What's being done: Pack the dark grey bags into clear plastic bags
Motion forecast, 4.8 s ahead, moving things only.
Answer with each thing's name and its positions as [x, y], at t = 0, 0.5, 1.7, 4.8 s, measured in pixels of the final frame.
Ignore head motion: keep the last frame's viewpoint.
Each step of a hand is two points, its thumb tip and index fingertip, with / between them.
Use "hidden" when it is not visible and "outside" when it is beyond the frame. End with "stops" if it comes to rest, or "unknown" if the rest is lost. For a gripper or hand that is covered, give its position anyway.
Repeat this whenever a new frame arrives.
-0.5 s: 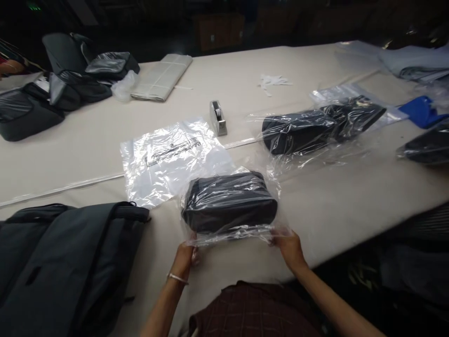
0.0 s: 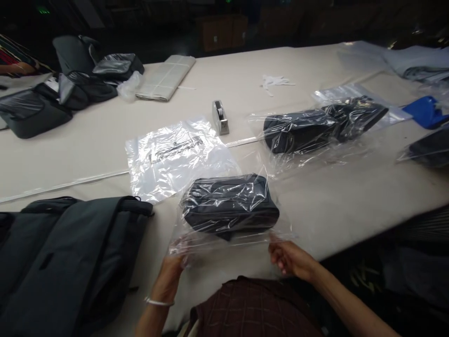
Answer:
clear plastic bag: [230, 213] [230, 213] [227, 201] hidden
large dark grey bag: [81, 262] [81, 262] [81, 262] [83, 283]
left hand: [188, 246]/[186, 240] [185, 260]/[186, 257] [290, 215]/[284, 215] [25, 314]/[39, 301]
right hand: [270, 235]/[270, 247] [229, 255]/[218, 243] [258, 196]/[260, 198] unknown

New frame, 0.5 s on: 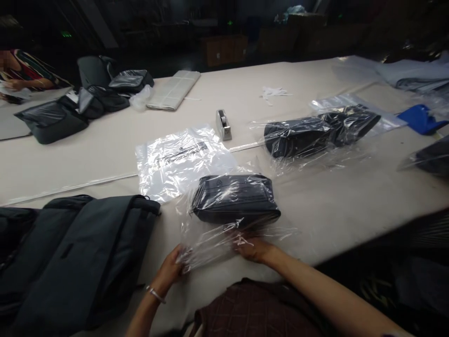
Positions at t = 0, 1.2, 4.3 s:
clear plastic bag: [233, 213] [230, 202] hidden
large dark grey bag: [91, 257] [91, 257] [99, 271]
left hand: [190, 257]/[191, 255] [291, 214]/[285, 214] [47, 300]/[56, 291]
right hand: [233, 253]/[222, 242] [260, 198]/[262, 199] unknown

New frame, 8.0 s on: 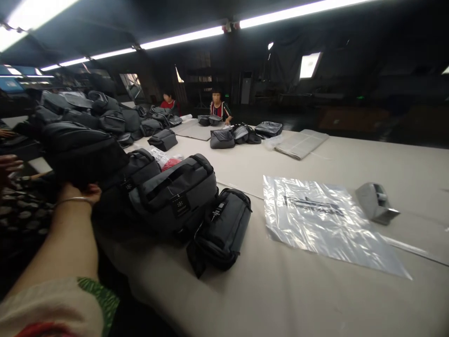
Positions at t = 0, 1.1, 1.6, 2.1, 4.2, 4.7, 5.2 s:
small dark grey bag: [224, 227] [228, 225] [254, 231] [273, 261] stops
bunch of paper hang tags: [196, 260] [196, 260] [196, 260] [204, 259] [36, 288] outside hidden

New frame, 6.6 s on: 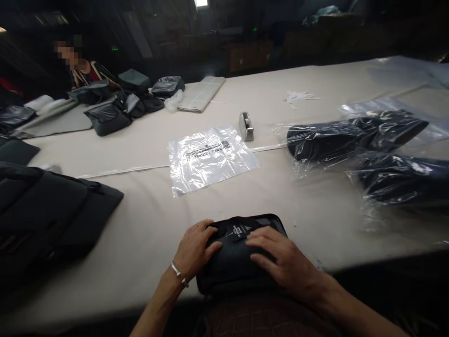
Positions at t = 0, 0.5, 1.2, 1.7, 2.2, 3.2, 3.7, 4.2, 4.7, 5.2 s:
small dark grey bag: [242, 253] [255, 255] [241, 255] [240, 255] [245, 246] [235, 210] [232, 200] stops
left hand: [218, 240]/[218, 234] [219, 232]/[212, 216] [224, 226]/[234, 219] [237, 222]/[252, 214] [249, 235]/[254, 225] unknown
right hand: [254, 259]/[246, 248] [235, 227]/[237, 228] [278, 204]/[267, 203] [260, 204]/[250, 193] [245, 207]/[241, 205] unknown

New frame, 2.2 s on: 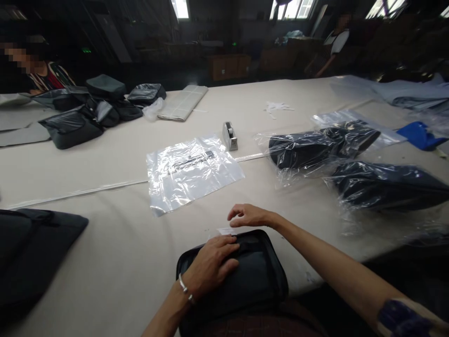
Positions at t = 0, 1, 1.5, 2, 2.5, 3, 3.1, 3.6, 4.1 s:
small dark grey bag: [233, 279] [221, 233] [218, 218] stops
clear plastic bag: hidden hidden [192, 170] [191, 171] [191, 169] [190, 167] [190, 167] [191, 176] [206, 179]

